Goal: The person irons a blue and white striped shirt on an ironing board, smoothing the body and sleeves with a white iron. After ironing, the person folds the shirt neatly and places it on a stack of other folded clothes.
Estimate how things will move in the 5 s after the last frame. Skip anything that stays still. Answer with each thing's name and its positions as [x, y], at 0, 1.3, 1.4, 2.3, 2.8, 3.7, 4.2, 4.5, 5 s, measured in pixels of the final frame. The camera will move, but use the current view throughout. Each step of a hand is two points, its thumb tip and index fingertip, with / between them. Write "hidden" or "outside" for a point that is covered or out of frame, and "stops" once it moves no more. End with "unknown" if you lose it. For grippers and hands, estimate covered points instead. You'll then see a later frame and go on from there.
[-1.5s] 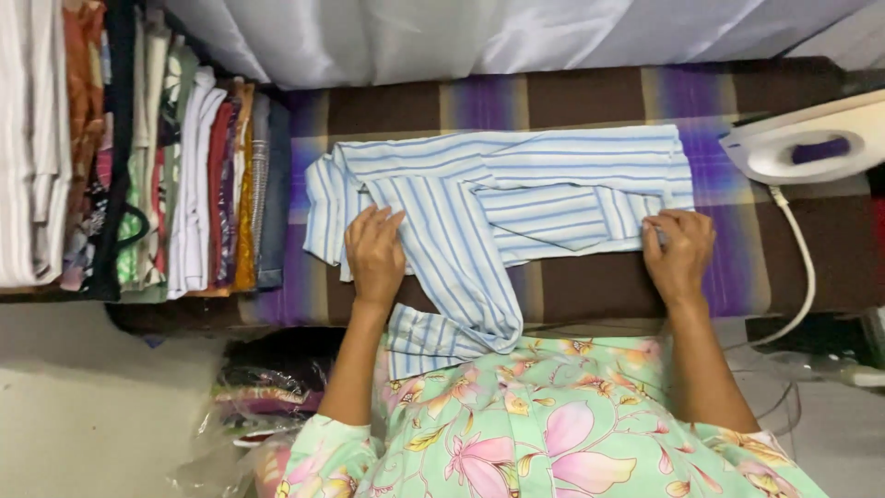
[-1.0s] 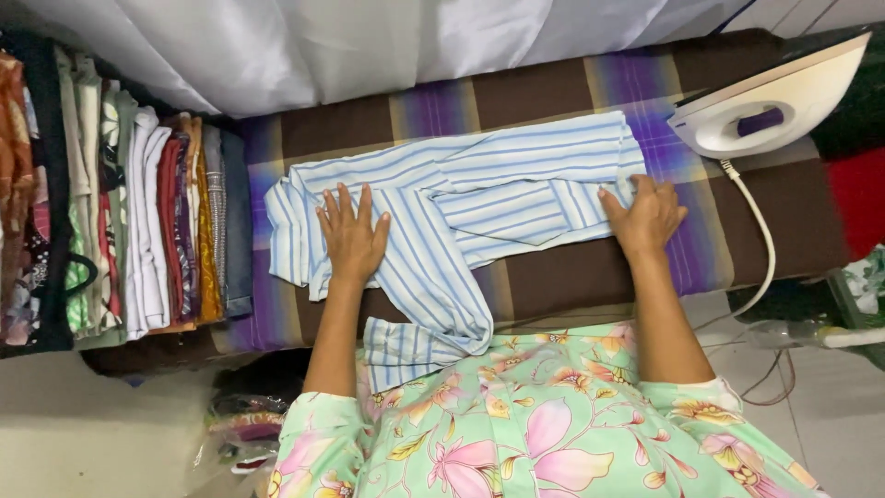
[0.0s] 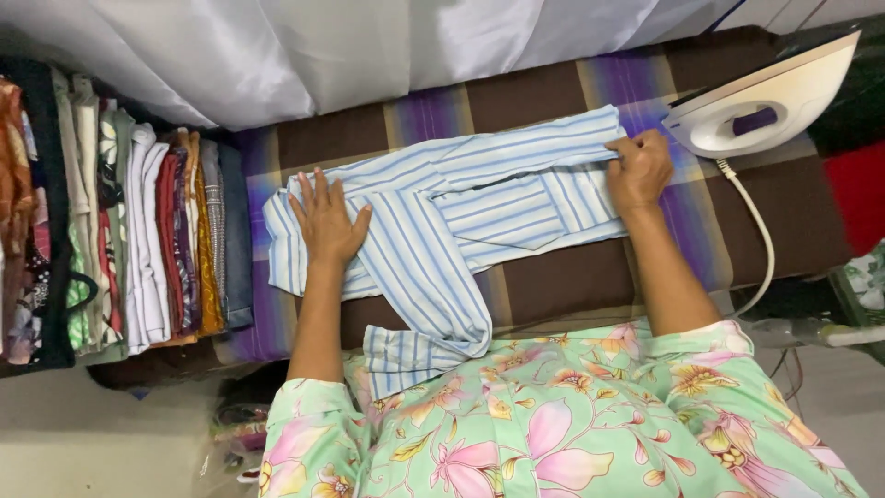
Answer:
left hand: [370, 207]/[338, 182] [380, 209]/[355, 179] [380, 209]/[355, 180] [379, 209]/[354, 180] [378, 209]/[354, 179] [383, 194]/[357, 173] [481, 188]/[469, 155] [484, 193]/[470, 159] [358, 178]/[339, 163]
right hand: [616, 151]/[611, 151] [576, 184]/[593, 163] [588, 172]/[599, 163] [636, 203]/[641, 213] [624, 179]/[638, 172] [615, 138]/[606, 145] [494, 167]/[503, 134] [524, 162]/[548, 119] [525, 178]/[544, 134]

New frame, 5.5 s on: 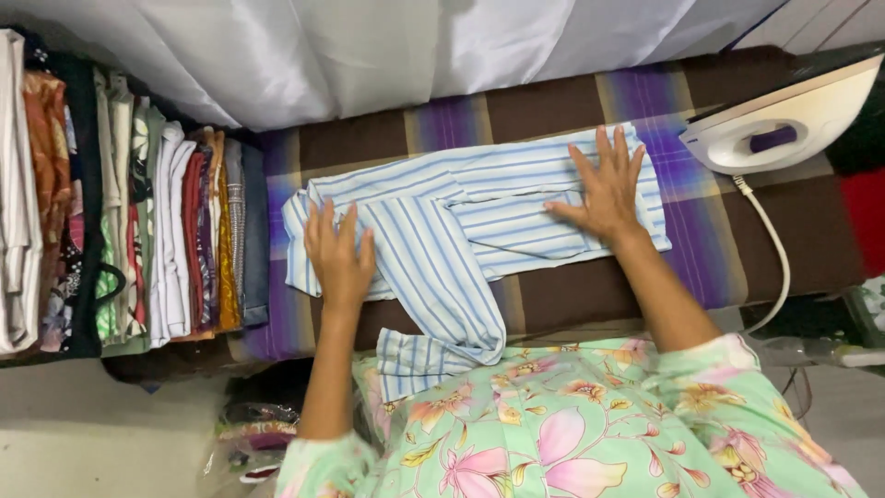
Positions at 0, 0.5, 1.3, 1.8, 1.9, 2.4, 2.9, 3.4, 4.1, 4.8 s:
blue and white striped shirt: [470, 221] [468, 224] [475, 243] [476, 227] [476, 229] [473, 225] [471, 213] [476, 215] stops
left hand: [368, 230]/[354, 207] [393, 356]/[369, 344] [436, 394]/[447, 365] [431, 336]/[416, 326] [427, 346]/[419, 332] [376, 233]/[408, 231] [405, 235]/[385, 211] [495, 246]/[490, 207] [494, 245]/[481, 207] [485, 240]/[473, 210]
right hand: [543, 207]/[569, 149] [466, 382]/[463, 348] [514, 435]/[506, 423] [550, 460]/[538, 461] [552, 461]/[539, 467] [537, 192]/[520, 185] [564, 81]/[566, 73] [576, 129]/[569, 117] [626, 172]/[602, 157] [593, 141]/[584, 142]

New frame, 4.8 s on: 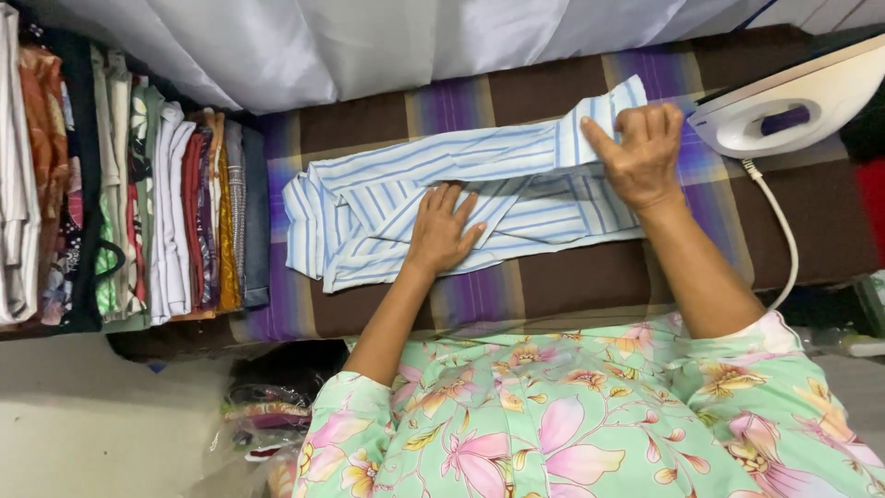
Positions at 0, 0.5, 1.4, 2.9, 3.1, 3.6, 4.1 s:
blue and white striped shirt: [478, 203] [480, 203] [481, 200] [409, 207] [382, 211] stops
left hand: [485, 226]/[474, 196] [452, 212]/[447, 196] [492, 230]/[488, 192] [403, 171]/[434, 147] [384, 175]/[418, 149] [378, 207]/[419, 179] [392, 273]/[439, 249]
right hand: [595, 124]/[586, 125] [633, 171]/[623, 176] [524, 184]/[535, 146] [385, 181]/[391, 117] [381, 199]/[371, 160] [406, 171]/[421, 147] [397, 182]/[413, 146]

